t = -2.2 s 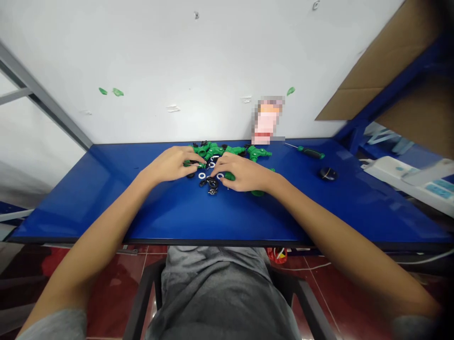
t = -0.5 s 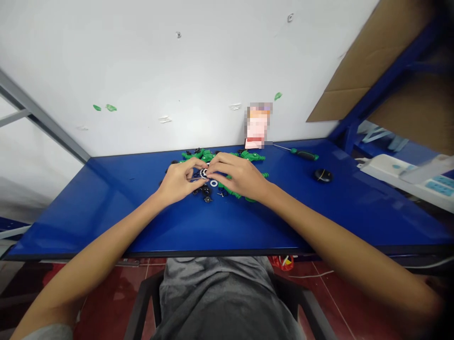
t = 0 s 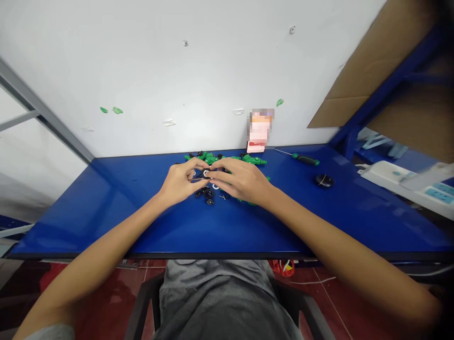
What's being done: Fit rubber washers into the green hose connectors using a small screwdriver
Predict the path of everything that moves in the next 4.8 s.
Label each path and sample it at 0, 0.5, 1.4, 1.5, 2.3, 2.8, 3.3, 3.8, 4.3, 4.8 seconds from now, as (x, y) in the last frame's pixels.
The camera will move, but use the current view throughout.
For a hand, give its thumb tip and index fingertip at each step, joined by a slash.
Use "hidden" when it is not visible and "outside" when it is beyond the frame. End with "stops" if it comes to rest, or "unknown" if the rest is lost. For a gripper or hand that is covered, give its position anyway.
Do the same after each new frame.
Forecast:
green hose connector: hidden hidden (174, 171) (174, 171) (174, 171) (174, 171) (173, 171) (182, 161) (228, 160) (226, 164)
black ring cap: (206, 174) (204, 174) (205, 174) (208, 176) (206, 174) (194, 170) (165, 148) (172, 152) (185, 175) hidden
white rubber washer: (206, 174) (204, 173) hidden hidden hidden hidden (164, 148) hidden hidden hidden
small red and purple screwdriver: hidden hidden hidden (197, 189) hidden hidden (169, 165) stops
left hand: (206, 178)/(207, 170) (205, 177)/(206, 170) (208, 174)/(208, 171) (208, 175)/(209, 171) (170, 160)/(169, 161) (182, 167)/(186, 160) (169, 151)/(172, 146) (175, 158)/(175, 152) (184, 178)/(188, 173) (194, 185)/(199, 185)
right hand: (213, 180)/(206, 178) (211, 181)/(205, 180) (202, 178)/(205, 177) (203, 182)/(204, 177) (203, 176)/(204, 174) (193, 171)/(195, 172) (180, 171)/(183, 165) (196, 159)/(193, 156) (221, 163)/(220, 161) (215, 171)/(215, 162)

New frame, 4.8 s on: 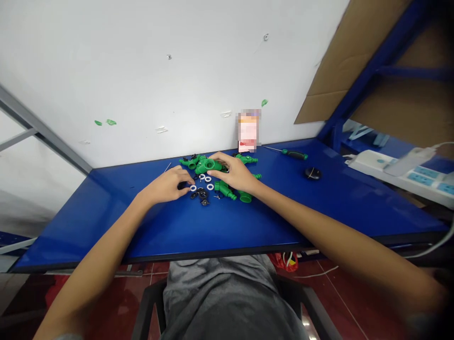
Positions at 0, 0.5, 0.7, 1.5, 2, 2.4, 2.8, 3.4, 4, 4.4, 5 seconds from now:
green hose connector: (209, 166) (207, 167) (207, 168) (205, 175) (206, 174) (207, 173) (209, 170) (211, 169) (207, 170) (206, 172) (211, 167)
white rubber washer: (193, 188) (194, 190) (193, 185) (197, 175) (199, 176) (202, 173) (207, 168) (208, 166) (206, 171) (204, 174) (208, 168)
left hand: (190, 188)/(195, 187) (193, 191)/(193, 191) (193, 185)/(189, 186) (203, 185)/(199, 174) (202, 186)/(198, 177) (198, 181)/(202, 174) (200, 185)/(209, 171) (195, 185)/(213, 171) (190, 187)/(205, 175) (189, 188)/(204, 181) (192, 187)/(207, 167)
right hand: (207, 172)/(207, 164) (208, 173)/(206, 166) (208, 174)/(207, 167) (206, 181)/(201, 175) (205, 181)/(201, 174) (205, 179)/(202, 172) (207, 175)/(204, 169) (208, 174)/(206, 167) (207, 176)/(202, 171) (208, 178)/(202, 173) (210, 173)/(203, 167)

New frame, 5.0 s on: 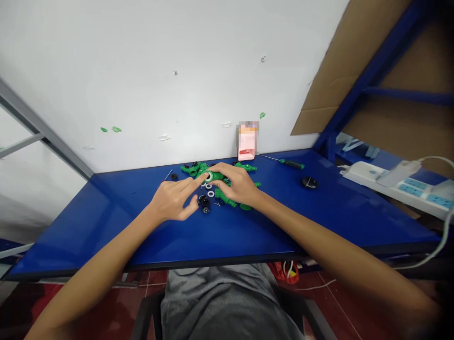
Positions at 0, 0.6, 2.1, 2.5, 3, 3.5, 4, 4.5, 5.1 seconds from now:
green hose connector: (216, 176) (216, 176) (215, 180) (215, 180) (214, 181) (213, 182) (212, 182) (209, 183) (212, 186)
black ring cap: hidden hidden (167, 184) (166, 183) (166, 180) (167, 181) (171, 187) (196, 183) (198, 187)
left hand: (194, 193)/(209, 175) (188, 189)/(204, 182) (164, 187)/(171, 182) (165, 186)/(171, 184) (169, 185)/(174, 183) (172, 185)/(174, 182) (175, 193)/(175, 187) (198, 193)/(199, 180) (199, 192)/(204, 187)
right hand: (211, 180)/(205, 174) (213, 179)/(205, 175) (209, 184)/(208, 177) (210, 186)/(206, 177) (209, 187)/(205, 178) (209, 188)/(205, 179) (206, 189)/(203, 180) (204, 190)/(199, 181) (203, 192)/(202, 185)

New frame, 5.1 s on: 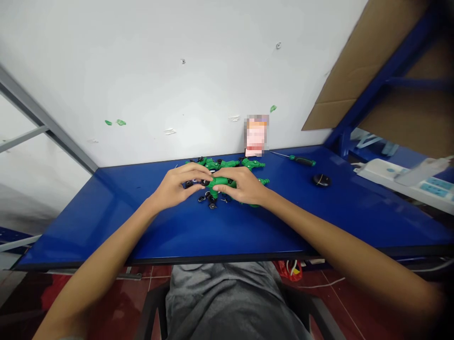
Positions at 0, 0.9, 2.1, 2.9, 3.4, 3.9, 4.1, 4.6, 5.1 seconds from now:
green hose connector: (219, 182) (219, 182) (223, 184) (224, 189) (224, 186) (218, 179) (219, 173) (218, 179) (214, 184)
black ring cap: (206, 182) (207, 181) (211, 182) (212, 189) (215, 186) (204, 175) (205, 175) (202, 180) (205, 178)
white rubber washer: (204, 179) (206, 181) (209, 181) (213, 184) (215, 186) hidden hidden hidden hidden
left hand: (207, 188)/(212, 183) (206, 189)/(211, 173) (212, 189)/(214, 176) (213, 195)/(216, 187) (213, 195)/(219, 182) (205, 182)/(206, 172) (208, 184)/(209, 171) (209, 185)/(208, 180) (209, 170)/(195, 192)
right hand: (211, 188)/(209, 180) (212, 188)/(209, 180) (213, 189)/(211, 182) (213, 195)/(220, 196) (216, 198)/(214, 192) (209, 187)/(210, 176) (212, 182)/(214, 171) (208, 184)/(212, 175) (212, 188)/(207, 182)

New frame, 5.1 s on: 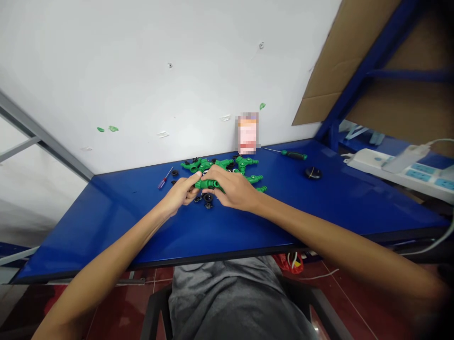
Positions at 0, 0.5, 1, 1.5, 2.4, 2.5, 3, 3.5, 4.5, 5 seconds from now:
green hose connector: (208, 184) (214, 177) (214, 180) (213, 175) (216, 180) (215, 181) (224, 186) (222, 190) (218, 180) (223, 188)
black ring cap: (199, 179) (202, 177) (208, 186) (202, 181) (206, 177) (206, 178) (219, 183) (215, 188) (207, 179) (217, 187)
white rubber washer: hidden (201, 177) (208, 186) (207, 182) (206, 177) (206, 178) (219, 183) (215, 188) (207, 179) (217, 187)
left hand: (203, 171)/(190, 193) (206, 185)/(206, 171) (212, 194)/(211, 180) (205, 184)/(198, 192) (209, 187)/(212, 170) (208, 186)/(212, 170) (214, 193)/(216, 178) (218, 196)/(218, 181) (207, 186)/(204, 176) (212, 193)/(216, 183)
right hand: (207, 188)/(202, 183) (210, 178)/(208, 172) (209, 179)/(213, 185) (202, 184)/(208, 180) (211, 171)/(211, 178) (210, 170)/(211, 178) (211, 171)/(212, 187) (208, 172)/(214, 188) (210, 173)/(210, 173) (208, 173)/(211, 187)

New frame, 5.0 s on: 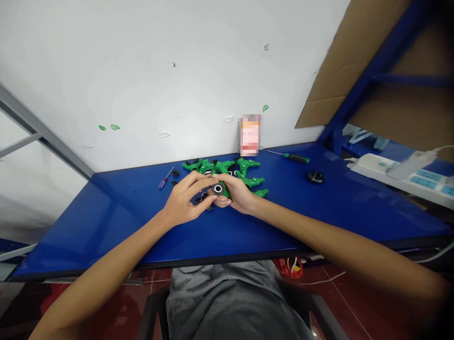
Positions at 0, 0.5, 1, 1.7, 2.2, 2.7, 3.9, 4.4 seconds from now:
green hose connector: (224, 190) (222, 186) (217, 181) (224, 189) (221, 186) (216, 185) (216, 177) (215, 180)
black ring cap: (218, 189) (213, 186) (203, 180) (218, 192) (223, 200) (209, 191) hidden (204, 184)
white rubber washer: (218, 189) (213, 186) (215, 188) (218, 192) (223, 201) (209, 192) hidden hidden
left hand: (213, 195)/(217, 184) (210, 192)/(216, 182) (208, 185)/(207, 175) (220, 198)/(219, 186) (220, 202)/(226, 195) (219, 195)/(213, 183) (211, 177)/(206, 196) (214, 190)/(207, 180)
right hand: (209, 174)/(212, 188) (211, 170)/(209, 179) (210, 172)/(209, 172) (211, 171)/(208, 186) (213, 171)/(212, 187) (213, 167)/(208, 179) (209, 174)/(210, 171) (212, 170)/(211, 173)

